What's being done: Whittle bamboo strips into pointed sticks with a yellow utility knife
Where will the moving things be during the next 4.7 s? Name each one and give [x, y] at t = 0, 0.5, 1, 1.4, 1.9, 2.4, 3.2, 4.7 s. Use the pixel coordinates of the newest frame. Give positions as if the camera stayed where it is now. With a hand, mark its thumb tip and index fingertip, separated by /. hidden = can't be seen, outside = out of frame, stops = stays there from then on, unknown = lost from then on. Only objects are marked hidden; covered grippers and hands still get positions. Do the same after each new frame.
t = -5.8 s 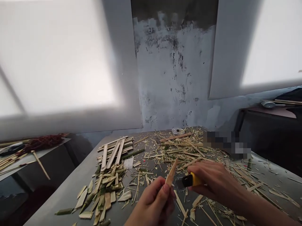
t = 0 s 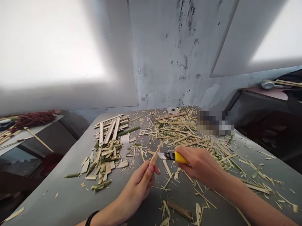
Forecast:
yellow utility knife: [178, 158] [174, 153] [193, 133] [176, 127] [193, 106] [249, 112] [183, 134] [187, 127]
pointed bamboo strip: [154, 159] [153, 158] [148, 178] [159, 127] [209, 184] [151, 125] [145, 141] [155, 140]
left hand: [155, 164]/[158, 175] [157, 162]/[156, 179] [151, 185]/[155, 201] [162, 133]/[165, 144] [205, 177]/[201, 200] [151, 131]/[154, 140] [142, 144]/[141, 150] [156, 140]/[152, 147]
right hand: [178, 160]/[178, 159] [181, 147]/[178, 151] [192, 136]/[190, 132] [179, 129]/[174, 123] [187, 108]/[190, 107] [216, 117]/[211, 107] [180, 139]/[184, 139] [183, 132]/[180, 128]

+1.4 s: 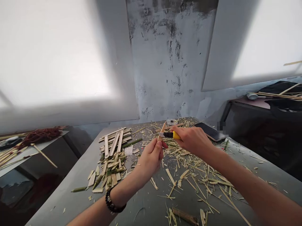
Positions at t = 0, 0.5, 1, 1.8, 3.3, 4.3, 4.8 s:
yellow utility knife: [176, 135] [189, 117] [227, 120] [182, 141] [184, 135] [172, 130] [170, 133]
pointed bamboo strip: [161, 134] [205, 180] [155, 134] [150, 149] [158, 147] [151, 126] [155, 129]
left hand: [164, 140]/[167, 149] [200, 173]/[202, 197] [154, 138]/[158, 147] [147, 152]/[146, 157] [159, 148]/[156, 155] [150, 130]/[153, 141] [155, 136]/[155, 148]
right hand: [178, 136]/[173, 132] [184, 118]/[186, 118] [204, 125]/[202, 117] [179, 145]/[184, 146] [181, 139]/[179, 136] [165, 135]/[172, 132] [169, 126]/[178, 135]

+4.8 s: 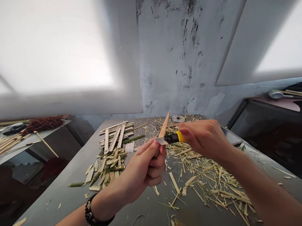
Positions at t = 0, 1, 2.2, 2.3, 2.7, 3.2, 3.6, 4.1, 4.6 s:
yellow utility knife: [180, 137] [199, 112] [218, 103] [213, 104] [182, 136] [196, 106] [214, 109] [197, 145] [227, 135]
pointed bamboo strip: [162, 132] [168, 142] [184, 154] [175, 148] [165, 137] [206, 195] [182, 155] [179, 166] outside
left hand: [161, 141]/[161, 157] [167, 147]/[169, 163] [189, 166]/[187, 188] [179, 155]/[179, 175] [166, 147]/[167, 163] [182, 168]/[177, 183] [181, 159]/[181, 183] [180, 168]/[175, 192] outside
right hand: [180, 130]/[189, 140] [203, 107]/[209, 124] [224, 95]/[220, 112] [221, 98]/[217, 116] [184, 127]/[194, 137] [192, 108]/[197, 114] [217, 103]/[215, 122] [198, 139]/[201, 148] [229, 129]/[233, 143]

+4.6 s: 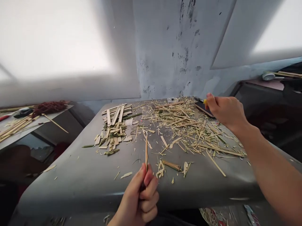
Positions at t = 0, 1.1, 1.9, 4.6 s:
yellow utility knife: [205, 102] [180, 137] [200, 101] [189, 112]
pointed bamboo strip: [146, 158] [158, 132] [164, 129] [158, 130]
left hand: [147, 165]/[147, 185] [155, 134]/[156, 145] [159, 129]/[159, 144] [155, 127]/[160, 140]
right hand: [206, 96]/[210, 110] [176, 142]/[176, 134] [194, 103]/[203, 110] [187, 110]/[192, 117]

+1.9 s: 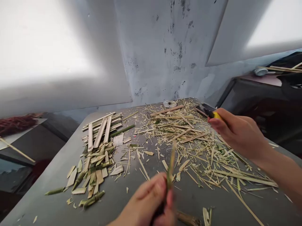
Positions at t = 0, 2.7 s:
yellow utility knife: [215, 116] [195, 127]
pointed bamboo strip: [170, 171] [159, 163]
left hand: [164, 176]/[167, 203] [155, 163]/[164, 179]
right hand: [207, 120]/[219, 127] [194, 125]/[200, 132]

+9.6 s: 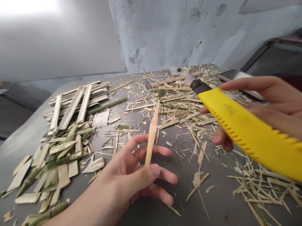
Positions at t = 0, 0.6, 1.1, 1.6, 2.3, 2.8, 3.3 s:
yellow utility knife: [236, 122] [206, 134] [207, 149] [206, 161] [204, 140] [188, 150] outside
pointed bamboo strip: [151, 139] [155, 144] [162, 144] [170, 148] [167, 142] [148, 168] hidden
left hand: [167, 166]/[160, 144] [154, 153]/[166, 156] [159, 152]/[169, 162] [160, 165]/[166, 178] [169, 150]/[170, 179] [156, 185]/[155, 219] unknown
right hand: [235, 102]/[217, 90] [205, 147]/[193, 119] [201, 160]/[198, 145] [199, 176]/[204, 159] [197, 151]/[216, 144] [180, 166]/[198, 151] [294, 33]/[249, 73]

